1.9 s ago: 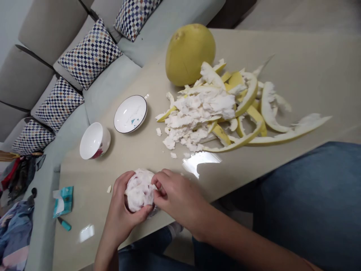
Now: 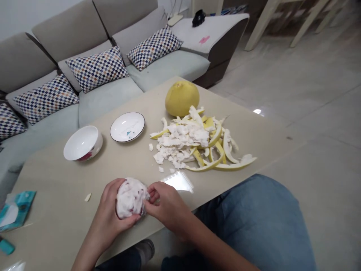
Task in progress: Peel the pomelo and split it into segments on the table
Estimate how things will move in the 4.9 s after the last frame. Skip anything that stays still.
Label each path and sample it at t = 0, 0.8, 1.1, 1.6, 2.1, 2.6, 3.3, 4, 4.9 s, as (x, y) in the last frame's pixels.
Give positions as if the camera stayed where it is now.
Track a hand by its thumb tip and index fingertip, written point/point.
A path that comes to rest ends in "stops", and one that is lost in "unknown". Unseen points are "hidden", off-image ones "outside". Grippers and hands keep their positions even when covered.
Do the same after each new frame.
right hand: (147, 202)/(147, 196) (171, 171)/(165, 170) (148, 189)/(149, 191) (145, 195)/(147, 196) (147, 193)/(147, 196) (147, 190)/(143, 188) (164, 157)/(155, 156) (146, 197)/(149, 198) (147, 199)/(148, 195)

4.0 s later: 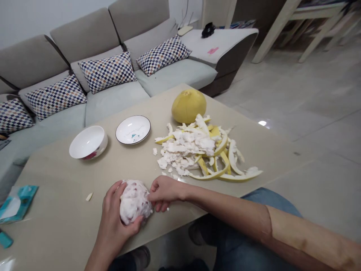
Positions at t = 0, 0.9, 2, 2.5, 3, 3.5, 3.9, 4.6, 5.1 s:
right hand: (148, 201)/(152, 203) (150, 203)/(150, 199) (149, 194)/(151, 197) (151, 194)/(151, 197) (149, 192)/(146, 192) (147, 190)/(144, 188) (150, 183)/(145, 184) (188, 150)/(177, 149) (195, 149)/(184, 147)

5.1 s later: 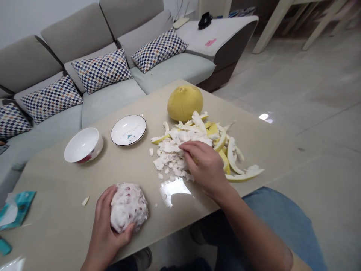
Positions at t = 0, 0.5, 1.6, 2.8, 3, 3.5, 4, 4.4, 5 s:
peeled pomelo with white pith: (129, 207) (128, 207) (128, 207) (129, 207) (129, 208) (128, 207) (128, 208) (121, 213) (118, 214)
left hand: (129, 216)/(116, 189) (130, 216)/(115, 188) (131, 220)/(117, 189) (131, 218)/(118, 189) (131, 218)/(118, 189) (130, 219)/(117, 189) (130, 221)/(117, 189) (127, 230)/(116, 192) (119, 229)/(112, 193)
right hand: (189, 150)/(178, 148) (171, 169)/(164, 169) (133, 191)/(133, 193) (137, 186)/(135, 188) (139, 185)/(137, 186) (154, 171)/(146, 173) (160, 178)/(150, 178) (130, 222)/(125, 220) (125, 221)/(121, 218)

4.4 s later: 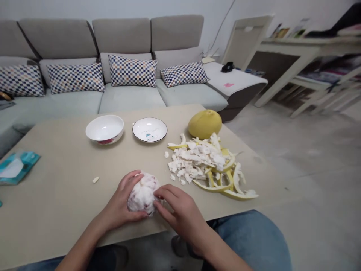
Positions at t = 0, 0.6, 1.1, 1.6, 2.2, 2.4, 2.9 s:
left hand: (145, 210)/(143, 175) (137, 208)/(137, 175) stops
right hand: (157, 201)/(153, 199) (153, 200)/(151, 196) (153, 195)/(153, 198) (155, 197)/(152, 195) (160, 194)/(154, 193) (158, 194)/(154, 194) (157, 198)/(153, 197)

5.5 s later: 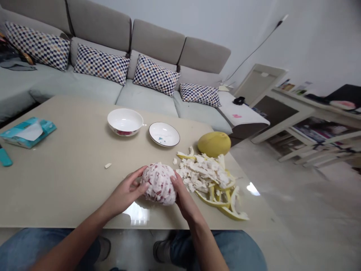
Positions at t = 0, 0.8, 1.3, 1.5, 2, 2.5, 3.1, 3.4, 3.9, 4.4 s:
peeled pomelo with white pith: (159, 184) (161, 190) (160, 190) (162, 190) (164, 190) stops
left hand: (148, 183)/(147, 168) (155, 202)/(153, 174) (155, 195)/(157, 181) (158, 194)/(161, 186) (159, 191)/(162, 189) (162, 188)/(166, 187) (165, 183)/(169, 185) (166, 180)/(167, 182) (162, 167)/(164, 169) (202, 164)/(210, 166)

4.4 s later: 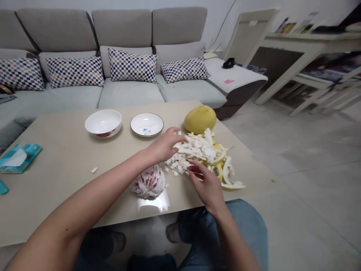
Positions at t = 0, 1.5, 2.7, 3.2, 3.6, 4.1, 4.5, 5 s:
peeled pomelo with white pith: (149, 181) (139, 164) (131, 154) (133, 152) (135, 151) (134, 149) (135, 153) (135, 153)
left hand: (175, 147)/(184, 146) (136, 174)/(138, 147) (127, 165)/(126, 145) (129, 162)/(127, 144) stops
right hand: (189, 169)/(189, 164) (136, 174)/(151, 157) (135, 163)/(139, 145) (135, 162)/(138, 144) (135, 159)/(138, 142) (133, 159)/(136, 138) (133, 159)/(139, 142) (135, 158)/(137, 142)

